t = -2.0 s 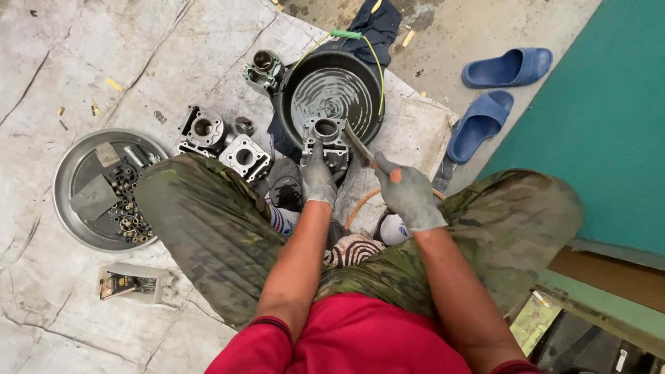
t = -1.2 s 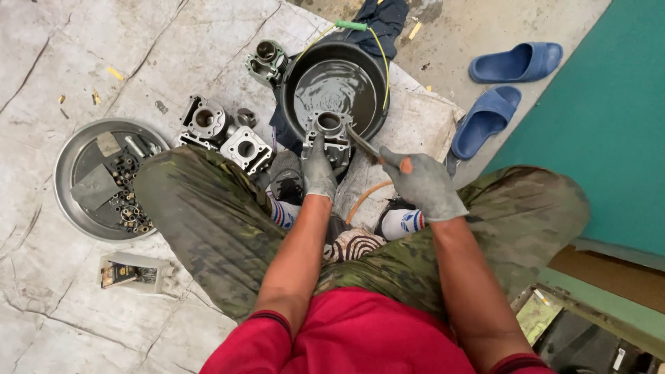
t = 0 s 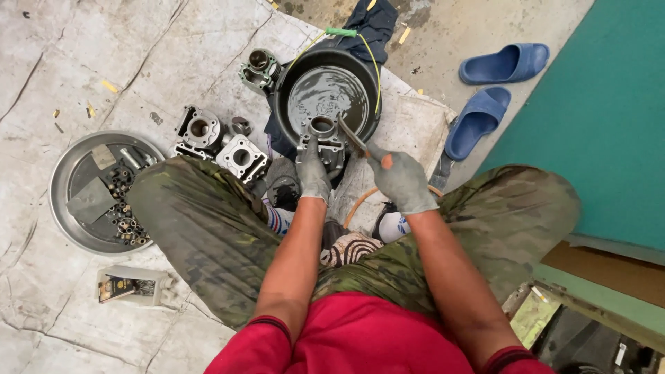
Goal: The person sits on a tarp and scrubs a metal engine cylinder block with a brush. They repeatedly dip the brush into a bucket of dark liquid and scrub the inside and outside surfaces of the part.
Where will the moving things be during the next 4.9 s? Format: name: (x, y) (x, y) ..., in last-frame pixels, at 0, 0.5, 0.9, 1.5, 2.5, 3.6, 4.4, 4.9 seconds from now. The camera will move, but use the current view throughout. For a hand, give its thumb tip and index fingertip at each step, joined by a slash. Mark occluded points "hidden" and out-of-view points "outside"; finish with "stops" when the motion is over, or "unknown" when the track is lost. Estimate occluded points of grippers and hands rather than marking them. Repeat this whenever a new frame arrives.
long-handled scrub brush: (353, 137) (374, 117) (355, 113) (356, 111) (336, 120) (340, 110) (353, 114) (339, 133)
left hand: (316, 131)/(312, 144) (315, 133)/(309, 146) (314, 137)/(307, 151) (316, 133)/(311, 151) (318, 142)/(314, 159) (319, 134)/(313, 153) stops
right hand: (368, 163)/(366, 155) (386, 138)/(389, 130) (361, 128)/(363, 121) (367, 130)/(368, 122) (340, 144)/(343, 136) (350, 131)/(348, 119) (359, 129)/(363, 122) (341, 169)/(338, 146)

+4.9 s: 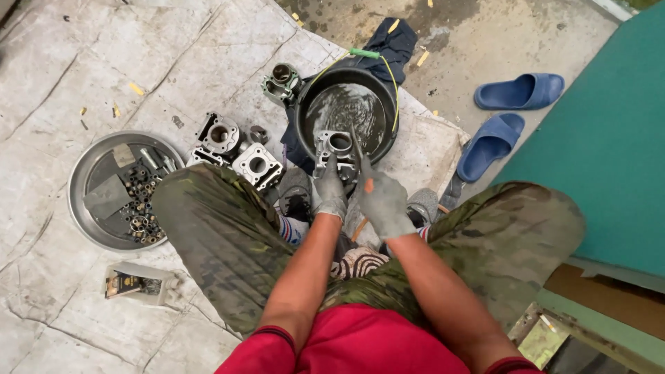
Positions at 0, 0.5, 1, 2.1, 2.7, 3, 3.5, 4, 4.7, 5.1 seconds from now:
long-handled scrub brush: (357, 149) (361, 129) (359, 153) (366, 141) (358, 132) (356, 137) (358, 128) (358, 147) stops
right hand: (358, 184)/(356, 161) (361, 161)/(367, 148) (355, 177)/(366, 172) (370, 147)/(370, 143) (364, 163)/(364, 150) (357, 173)/(358, 164) (361, 156)/(365, 140) (358, 176)/(360, 158) (359, 159)/(371, 156) (364, 159)/(367, 150)

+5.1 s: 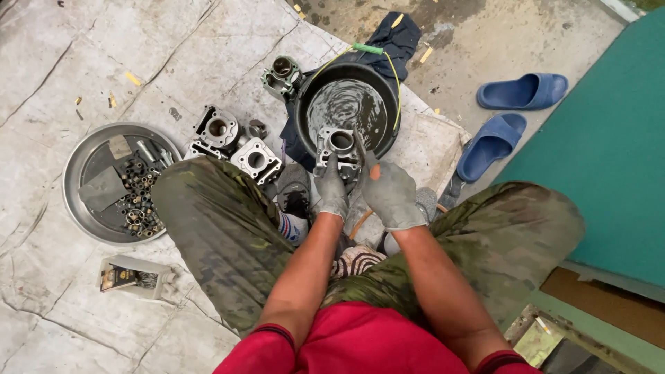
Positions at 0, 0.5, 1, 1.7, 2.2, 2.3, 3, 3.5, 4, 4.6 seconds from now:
long-handled scrub brush: (359, 144) (359, 133) (358, 138) (361, 130) (387, 117) (380, 130) (379, 122) (368, 135) (376, 132) (366, 131)
left hand: (333, 150)/(325, 167) (334, 147)/(326, 164) (337, 145)/(328, 160) (336, 146)/(325, 157) (329, 145)/(326, 158) (332, 146)/(329, 159) (333, 142)/(327, 155) (320, 146)/(319, 156) (317, 144)/(312, 155) (314, 143)/(307, 155)
right hand: (365, 159)/(367, 150) (360, 158)/(362, 152) (366, 152)/(372, 159) (365, 157)/(370, 154) (395, 137)/(399, 130) (387, 144)/(390, 140) (387, 141)/(393, 133) (372, 159)/(376, 149) (382, 150)/(387, 141) (373, 156)/(377, 145)

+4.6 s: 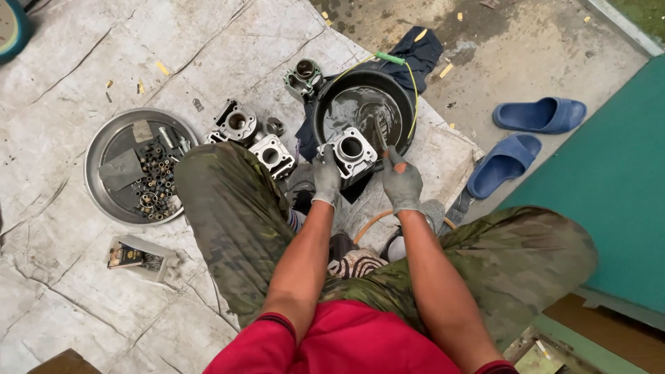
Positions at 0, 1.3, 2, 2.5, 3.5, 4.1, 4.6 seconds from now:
long-handled scrub brush: (380, 136) (381, 147) (369, 133) (368, 150) (363, 138) (361, 127) (367, 135)
right hand: (385, 161)/(391, 151) (394, 178)/(399, 163) (373, 169)/(379, 151) (373, 187)/(377, 168) (371, 179)/(374, 159) (373, 165)/(373, 145) (376, 171)/(379, 152)

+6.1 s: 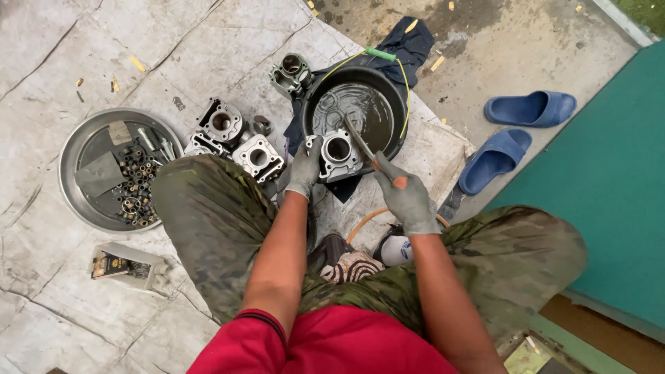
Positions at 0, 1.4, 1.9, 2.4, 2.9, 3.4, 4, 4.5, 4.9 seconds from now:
right hand: (378, 175)/(379, 154) (370, 174)/(374, 153) (373, 185)/(379, 164) (367, 169)/(374, 152) (365, 181)/(372, 159) (367, 182)/(373, 162) (361, 190)/(368, 167) (361, 183)/(367, 165) (356, 179)/(365, 169)

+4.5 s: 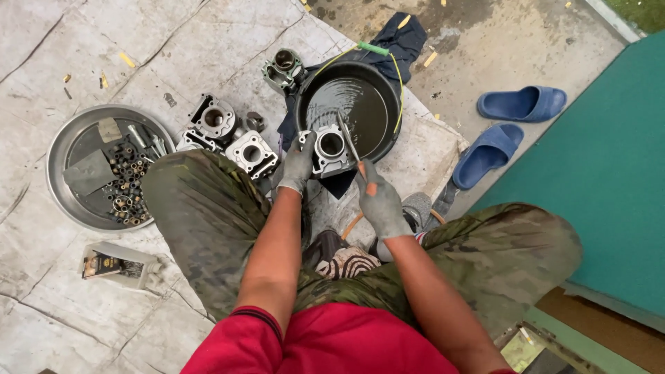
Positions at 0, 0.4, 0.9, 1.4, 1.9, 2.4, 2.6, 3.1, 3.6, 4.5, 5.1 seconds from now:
long-handled scrub brush: (349, 140) (347, 136) (347, 130) (349, 138) (347, 127) (349, 145) (346, 126) (348, 146) (345, 129) (347, 147) (349, 131)
right hand: (355, 178)/(360, 160) (350, 174)/(358, 164) (353, 169)/(361, 164) (355, 174)/(364, 166) (352, 165)/(360, 159) (353, 182)/(363, 175) (352, 162)/(360, 156) (352, 183)/(362, 174) (351, 163)/(361, 158) (358, 176)/(369, 171) (354, 167)/(361, 162)

